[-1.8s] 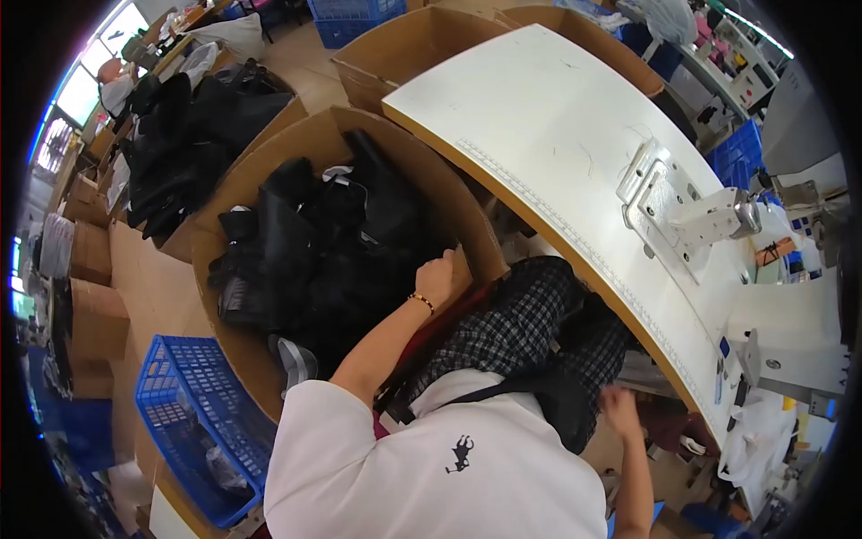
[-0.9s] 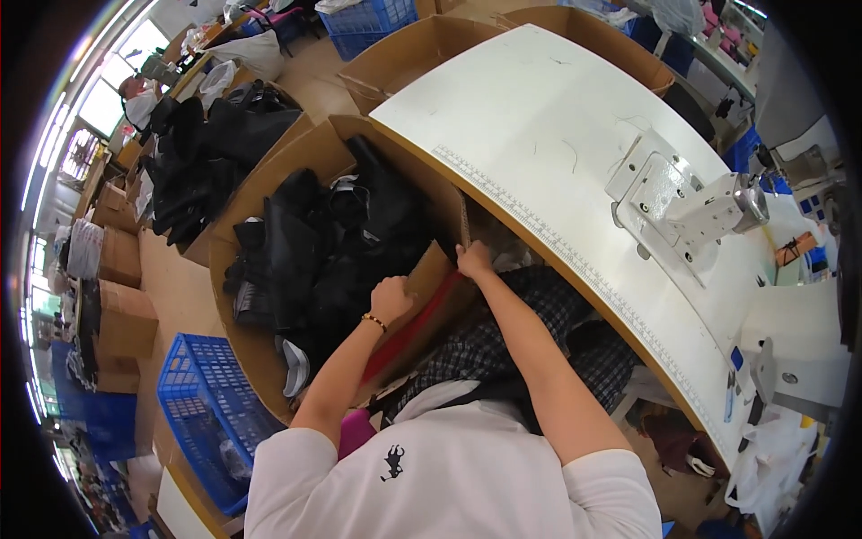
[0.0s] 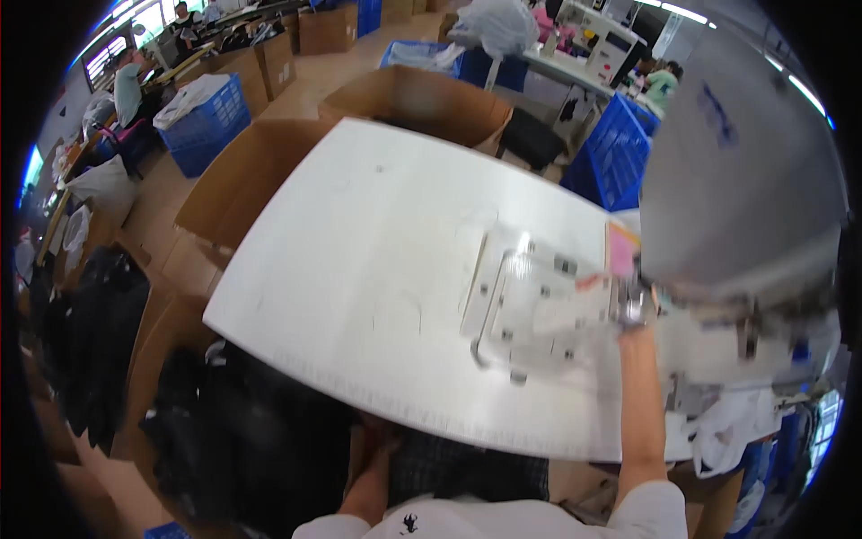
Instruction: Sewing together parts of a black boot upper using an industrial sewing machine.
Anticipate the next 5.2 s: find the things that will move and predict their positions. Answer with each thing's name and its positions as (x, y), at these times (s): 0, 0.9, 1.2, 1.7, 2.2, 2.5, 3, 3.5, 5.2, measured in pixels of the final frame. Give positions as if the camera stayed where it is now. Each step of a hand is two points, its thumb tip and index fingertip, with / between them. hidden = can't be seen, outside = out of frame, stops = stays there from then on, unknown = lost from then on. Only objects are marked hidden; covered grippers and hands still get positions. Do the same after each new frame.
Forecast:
black boot upper: (195, 431) (195, 431) (195, 431) (194, 449) (192, 448) (130, 349) (387, 266) (447, 249) (512, 255)
blue-handled thread snips: (658, 426) (658, 426) (658, 426) (676, 414) (666, 419) (667, 413) (541, 457) (499, 311) hidden
left hand: (398, 405)/(402, 404) (387, 452)/(384, 438) (234, 397)/(226, 398) (210, 421)/(168, 427) (185, 457)/(166, 461) (85, 388)/(101, 413) (285, 189)/(297, 204) (392, 225)/(357, 117) (485, 316)/(505, 310)
right hand: (628, 318)/(597, 291) (631, 396)/(622, 392) (635, 421)/(639, 413) (664, 418)/(681, 404) (653, 411)/(662, 415) (660, 417)/(670, 405) (524, 415)/(550, 390) (472, 300)/(469, 304) (578, 226)/(579, 227)

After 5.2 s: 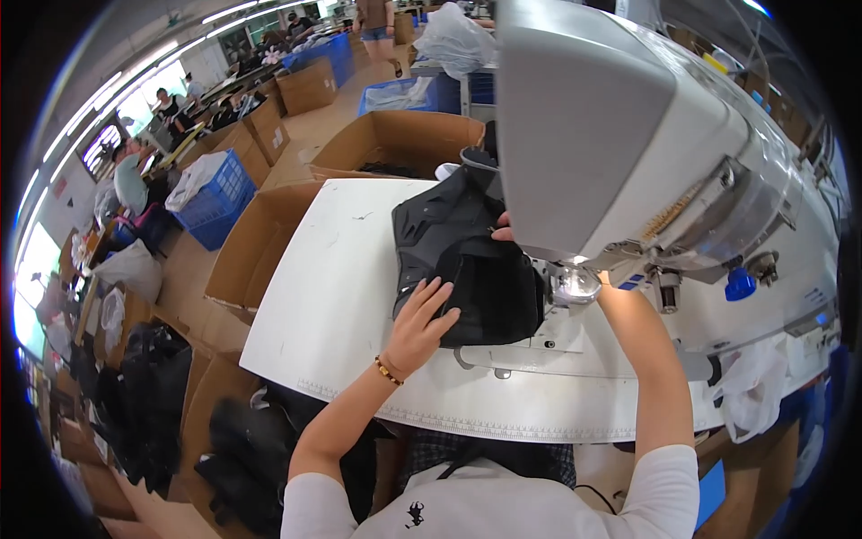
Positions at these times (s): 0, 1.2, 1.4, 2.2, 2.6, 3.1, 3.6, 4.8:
black boot upper: (465, 263) (441, 265) (439, 269) (441, 266) (444, 266) (451, 221) (489, 248) (492, 281)
blue-handled thread snips: hidden (545, 188) (565, 214) (543, 228) (558, 224) hidden hidden (600, 277)
left hand: (444, 321)/(456, 312) (440, 314)/(450, 305) (437, 316)/(449, 306) (437, 315)/(449, 307) (441, 316)/(451, 307) (425, 246)/(441, 226) (492, 219)/(500, 206) (470, 323)/(485, 311)
right hand: (520, 219)/(523, 219) (527, 182)/(528, 187) (559, 168)/(545, 180) (507, 187)/(504, 199) (525, 175)/(527, 174) (543, 192)/(536, 188) (585, 238)/(587, 220) (578, 264)/(578, 249)

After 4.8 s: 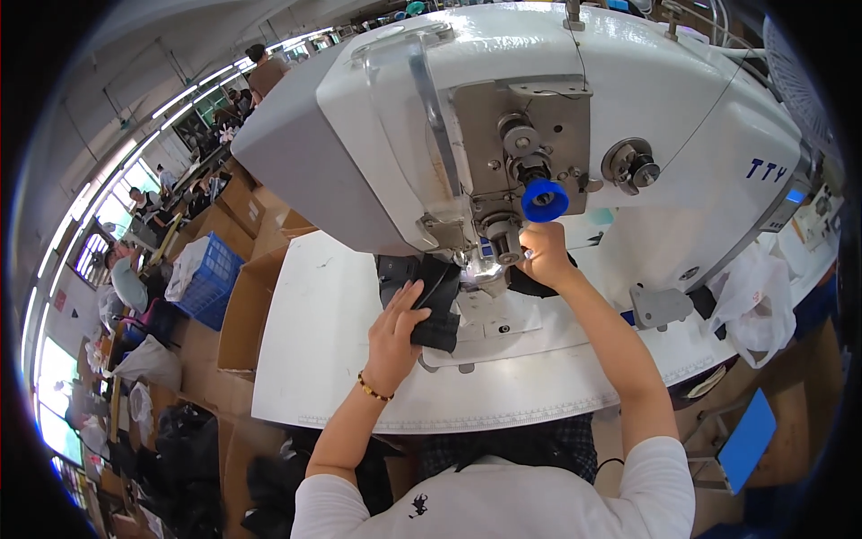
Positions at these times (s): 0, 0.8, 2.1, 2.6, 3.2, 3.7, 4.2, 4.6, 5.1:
black boot upper: (424, 286) (433, 303) (436, 306) (435, 305) (436, 303) (434, 303) (440, 302) (430, 301) (425, 307)
blue-handled thread snips: (527, 253) (532, 269) hidden hidden (544, 248) (559, 232) (601, 223) (554, 290) (507, 329)
left hand: (423, 328)/(425, 314) (361, 218)/(359, 199) (353, 237)/(351, 216) (353, 235)/(350, 214) (360, 228)/(356, 207) (361, 239)/(336, 215) (385, 281)/(356, 260) (463, 370)/(457, 326) (439, 355)/(457, 327)
right hand: (512, 247)/(502, 233) (520, 264)/(495, 247) (523, 260)/(507, 252) (516, 257)/(506, 248) (520, 261)/(507, 243) (529, 242)/(540, 250) (557, 239)/(560, 217) (525, 297)/(527, 280) (477, 328)/(488, 340)

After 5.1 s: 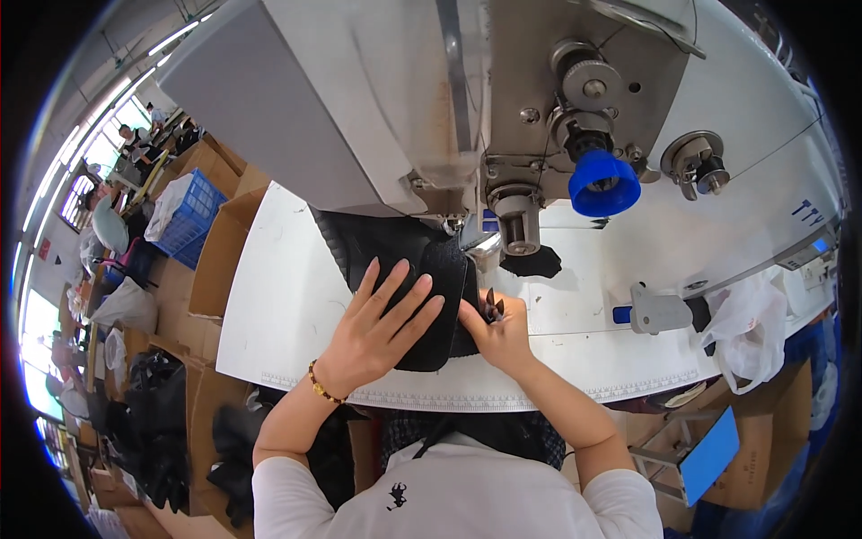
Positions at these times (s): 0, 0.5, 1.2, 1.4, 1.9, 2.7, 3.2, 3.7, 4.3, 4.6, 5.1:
black boot upper: (401, 272) (391, 267) (394, 264) (398, 264) (399, 257) (394, 257) (400, 260) (397, 258) (401, 247) (398, 240) (401, 233)
blue-handled thread snips: (492, 309) (499, 310) (489, 306) (474, 301) (445, 287) (489, 271) (503, 317) (501, 311) (501, 288) (500, 271) (510, 259)
left hand: (412, 330)/(436, 301) (436, 340)/(456, 306) (420, 327)/(448, 295) (403, 305)/(437, 279) (384, 283)/(426, 265) (415, 306)/(448, 270) (419, 335)/(440, 315) (425, 336)/(437, 322) (422, 308)/(434, 295) (416, 282)/(431, 271) (416, 263)/(427, 248)
right hand: (458, 304)/(468, 318) (470, 321)/(475, 326) (458, 313)/(457, 315) (443, 302)/(438, 303) (416, 278)/(415, 281) (457, 283)/(452, 280) (451, 330)/(461, 341) (457, 308)/(461, 331) (454, 286)/(453, 298) (450, 264)/(448, 276) (505, 272)/(509, 258)

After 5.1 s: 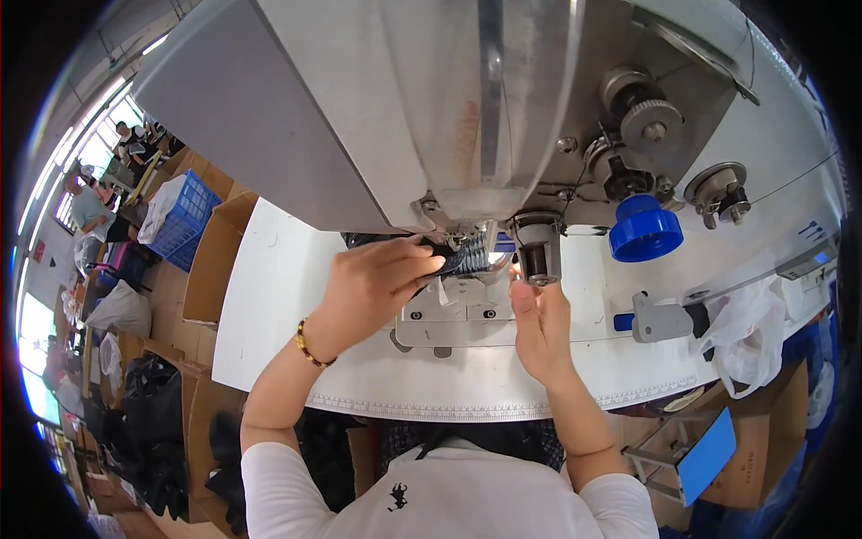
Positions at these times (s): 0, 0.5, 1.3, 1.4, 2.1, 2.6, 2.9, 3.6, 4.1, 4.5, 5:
black boot upper: (404, 245) (416, 248) (358, 248) (345, 255) (329, 271) (342, 278) (314, 277) (336, 288) (342, 298) (335, 294) (325, 288)
blue-handled thread snips: (517, 274) (488, 256) hidden hidden hidden (534, 299) (464, 298) (487, 331) (498, 318) (493, 325) (486, 323)
left hand: (419, 276)/(432, 261) (424, 274)/(432, 262) (428, 282)/(441, 263) (433, 288)/(446, 266) (470, 296)/(462, 256) (412, 304)/(423, 264) (357, 311)/(394, 260) (382, 330)/(441, 300) (379, 332)/(434, 298) (399, 341)/(443, 307) (407, 334)/(439, 305)
right hand: (513, 288)/(515, 272) (506, 279)/(521, 269) (504, 253)/(515, 218) (512, 242)/(504, 213) (529, 217)/(519, 203) (496, 294)/(490, 262) (427, 299)/(440, 297) (448, 322)/(437, 323) (458, 306)/(445, 295) (457, 313)/(444, 296) (448, 312)/(439, 314)

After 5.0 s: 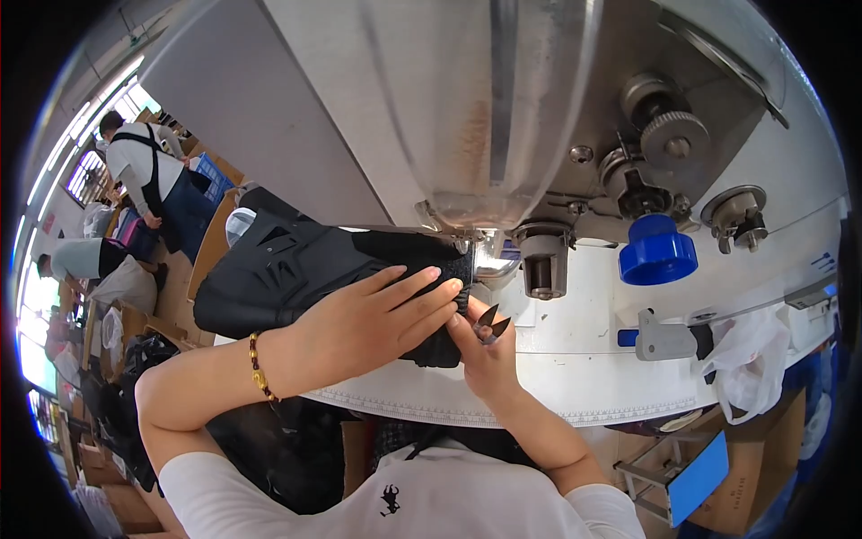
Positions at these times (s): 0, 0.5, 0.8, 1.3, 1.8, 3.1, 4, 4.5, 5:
black boot upper: (330, 280) (335, 278) (332, 276) (333, 270) (332, 268) (379, 330) (370, 342) (378, 358) (396, 372)
blue-handled thread snips: (489, 327) (497, 313) (501, 320) (500, 304) (488, 310) (536, 274) (528, 307) hidden hidden
left hand: (408, 333)/(442, 306) (398, 330)/(442, 301) (393, 327)/(443, 300) (380, 314)/(448, 285) (380, 304)/(451, 273) (410, 277)/(375, 261) (459, 359)/(438, 242) (458, 307)/(453, 246) (471, 307)/(460, 243)
right hand: (451, 314)/(442, 315) (462, 301)/(453, 303) (461, 306)/(452, 310) (461, 294)/(458, 296) (454, 301)/(446, 313) (497, 303)/(488, 273) (491, 308)/(489, 312) (480, 295)/(491, 307) (492, 298)/(500, 267)

